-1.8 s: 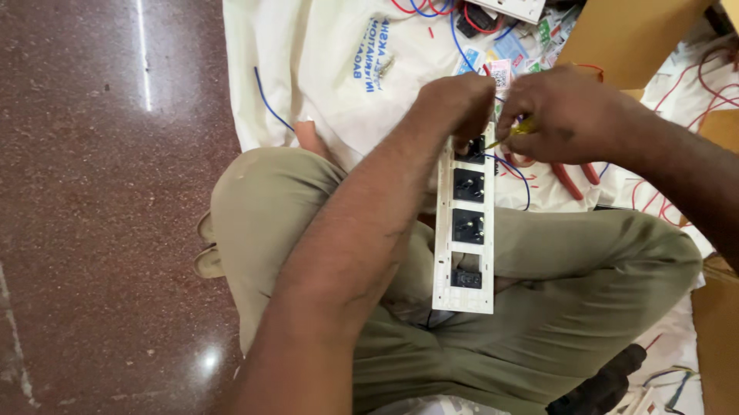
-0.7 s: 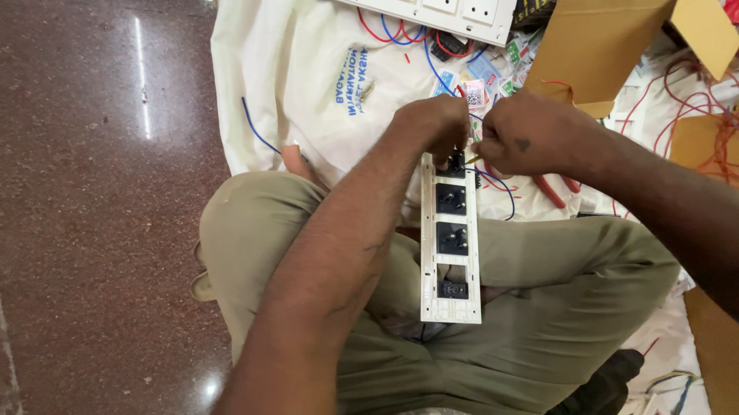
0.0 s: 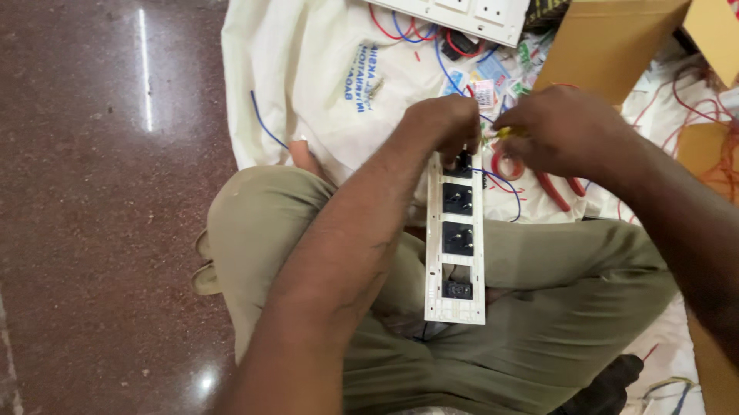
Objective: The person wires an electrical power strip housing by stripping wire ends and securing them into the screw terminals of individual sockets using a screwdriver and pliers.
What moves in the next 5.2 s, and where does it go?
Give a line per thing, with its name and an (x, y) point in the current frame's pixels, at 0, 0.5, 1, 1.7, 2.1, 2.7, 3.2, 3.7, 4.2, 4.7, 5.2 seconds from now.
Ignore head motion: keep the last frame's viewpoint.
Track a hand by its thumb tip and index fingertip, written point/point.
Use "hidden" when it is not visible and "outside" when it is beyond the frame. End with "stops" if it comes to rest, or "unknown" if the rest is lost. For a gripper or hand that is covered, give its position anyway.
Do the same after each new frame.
yellow screwdriver: (503, 134) (531, 139) (509, 144) (494, 146) (500, 142) (510, 135) (509, 159) (514, 153) stops
short blue wire: (509, 184) (509, 184) (509, 184) (509, 184) (509, 184) (509, 184) (496, 172) (492, 171) (491, 162) (487, 161) (485, 168)
left hand: (444, 167)/(471, 154) (447, 168)/(468, 152) (449, 167)/(471, 154) (447, 168)/(462, 154) (449, 169)/(465, 149) (450, 167)/(460, 147) (446, 165)/(461, 148) (445, 168)/(459, 157) (438, 163)/(457, 154) (440, 174)/(462, 158) (442, 174)/(457, 162)
right hand: (512, 151)/(502, 138) (522, 140)/(525, 130) (510, 140)/(519, 135) (493, 141)/(515, 138) (498, 142)/(510, 133) (513, 143)/(515, 137) (483, 177)/(487, 162) (493, 172)/(494, 171) (490, 165)/(493, 162) (484, 166)/(488, 163) (482, 171)/(481, 164)

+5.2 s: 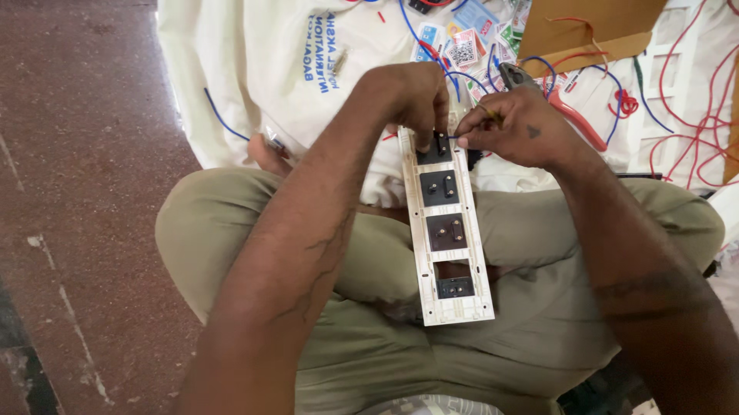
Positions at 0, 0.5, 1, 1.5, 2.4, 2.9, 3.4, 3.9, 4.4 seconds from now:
white socket panel with black modules: (443, 214) (445, 215) (449, 212) (452, 207) (456, 207) (457, 207) (457, 207) (462, 206) (453, 209)
yellow screwdriver: (491, 113) (490, 114) (498, 109) (490, 123) (469, 118) (466, 105) (472, 106) (466, 114) (469, 106)
left hand: (418, 149)/(436, 133) (423, 152)/(436, 129) (429, 149)/(438, 129) (434, 148)/(453, 120) (440, 145)/(456, 119) (445, 142)/(459, 115) (447, 139)/(459, 112) (456, 133)/(462, 108) (432, 155)/(446, 132)
right hand: (461, 141)/(461, 133) (462, 140)/(459, 136) (473, 134)/(470, 120) (470, 138)/(476, 128) (468, 127)/(477, 107) (471, 118)/(461, 101) (471, 120)/(487, 97) (466, 118)/(487, 98) (467, 127)/(475, 98)

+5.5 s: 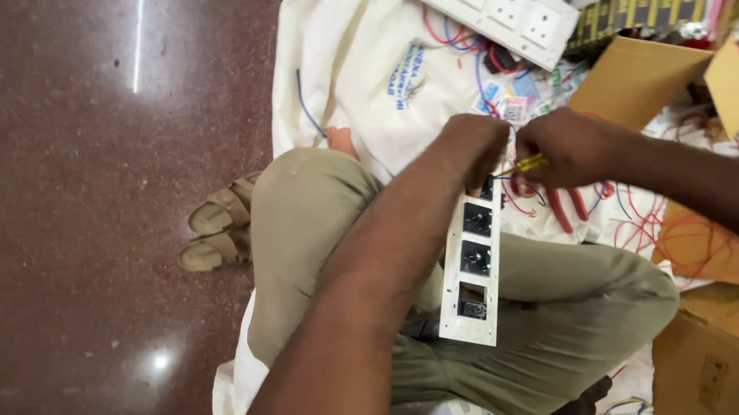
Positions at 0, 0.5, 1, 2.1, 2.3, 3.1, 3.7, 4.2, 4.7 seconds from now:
white socket panel with black modules: (476, 243) (470, 235) (480, 236) (492, 241) (499, 220) stops
yellow screwdriver: (523, 165) (516, 152) (514, 159) (550, 178) (549, 182) (578, 164) (568, 159) (531, 175) (556, 158)
short blue wire: (531, 186) (531, 186) (531, 186) (531, 186) (531, 171) (551, 158) (544, 146) (526, 131) (541, 147)
left hand: (467, 193)/(477, 168) (463, 188)/(505, 143) (469, 188)/(482, 162) (463, 174)/(462, 154) (480, 185)/(494, 156) (503, 150)/(503, 141) (502, 137)/(507, 130) unknown
right hand: (524, 172)/(535, 159) (513, 169)/(530, 154) (517, 164)/(540, 159) (527, 209)/(535, 175) (528, 189)/(537, 181) (552, 171)/(550, 165) (543, 167)/(540, 166) (510, 182)/(513, 184) (533, 169)/(532, 164)

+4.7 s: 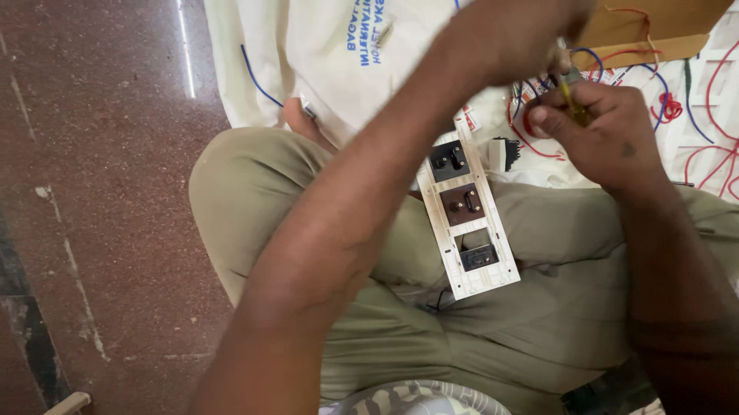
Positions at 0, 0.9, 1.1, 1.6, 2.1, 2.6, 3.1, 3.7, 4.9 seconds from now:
yellow screwdriver: (569, 98) (500, 64) (577, 42) (574, 36) (575, 41) (600, 73) (593, 82) (613, 87) (592, 133)
short blue wire: (518, 92) (463, 63) (454, 67) (482, 60) (483, 62) (531, 86) (548, 69) (555, 79) (553, 96)
second blue wire: (543, 83) (479, 66) (482, 64) (531, 29) (546, 24) (545, 112) (554, 83) (573, 49) (588, 55)
left hand: (568, 50)/(575, 17) (487, 14)/(485, 15) outside/(490, 17) (538, 9)/(532, 18) (537, 32)/(540, 40) (545, 51)/(537, 61) (536, 74)/(544, 67) (541, 76)/(540, 65) (538, 91)/(541, 81)
right hand: (538, 117)/(540, 111) (491, 76)/(502, 62) (539, 65)/(545, 66) (533, 42)/(545, 44) (532, 52)/(542, 51) (569, 60)/(573, 47) (574, 74)/(574, 61) (581, 88)/(590, 69) (545, 114)/(556, 101)

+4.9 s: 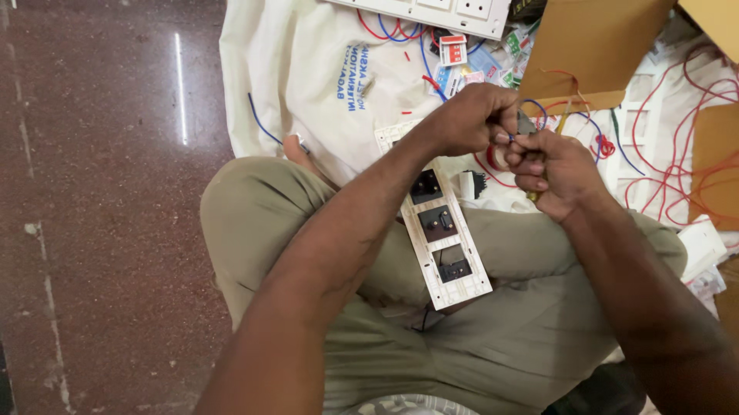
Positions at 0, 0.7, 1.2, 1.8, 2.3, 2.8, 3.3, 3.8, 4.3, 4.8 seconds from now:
yellow screwdriver: (545, 167) (554, 151) (524, 153) (509, 175) (492, 195) (477, 176) (472, 167) (470, 163) stops
short blue wire: (510, 138) (508, 143) (499, 134) (470, 132) stops
second blue wire: (536, 107) (537, 110) (528, 105) (489, 111) stops
left hand: (499, 135)/(500, 127) (509, 141)/(497, 132) (492, 132)/(485, 122) (455, 144)/(458, 135) (438, 135)/(452, 140) (442, 140)/(449, 142) (451, 133)/(462, 135) (449, 124)/(457, 130) (444, 114)/(451, 114) (443, 117)/(456, 113)
right hand: (506, 152)/(513, 143) (504, 154)/(513, 153) (505, 137)/(516, 142) (490, 184)/(503, 180) (490, 208)/(491, 183) (462, 187)/(473, 167) (461, 176)/(475, 163) (460, 168)/(478, 159) (452, 166)/(482, 169) (469, 169)/(478, 164)

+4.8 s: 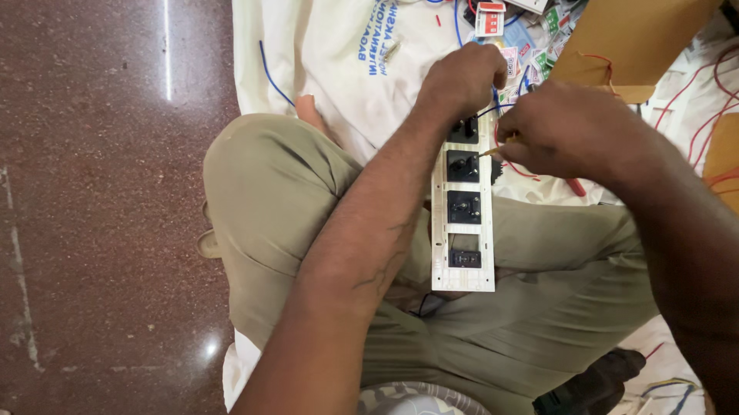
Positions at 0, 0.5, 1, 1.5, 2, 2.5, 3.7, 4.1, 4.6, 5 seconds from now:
white socket panel with black modules: (463, 190) (463, 190) (463, 190) (463, 190) (463, 190) (463, 190) (466, 160) (479, 150) (492, 148) (494, 150)
yellow screwdriver: (509, 143) (576, 148) (587, 122) (580, 118) (532, 127) (561, 126) (538, 127) (545, 122) (549, 132) (548, 133)
short blue wire: (500, 107) (518, 115) (532, 126) (519, 132) (492, 161) (509, 146) (523, 102) (530, 85) (554, 79) (556, 77)
second blue wire: (521, 85) (522, 110) (530, 99) (530, 112) (500, 108) (513, 110) (520, 110) (520, 98) (550, 88) (550, 87)
left hand: (478, 90)/(491, 88) (516, 81)/(512, 74) (536, 145)/(520, 145) (536, 113)/(530, 126) (494, 136)/(485, 137) (517, 128)/(507, 130) (480, 104)/(462, 116) (485, 91)/(479, 96) (500, 96)/(489, 93) (504, 97)/(495, 93)
right hand: (512, 151)/(521, 147) (548, 170)/(547, 162) (549, 122)/(548, 132) (546, 128)/(548, 107) (513, 141)/(509, 135) (534, 139)/(532, 126) (513, 142)/(508, 135) (522, 131)/(519, 127) (533, 138)/(538, 125) (540, 142)/(544, 126)

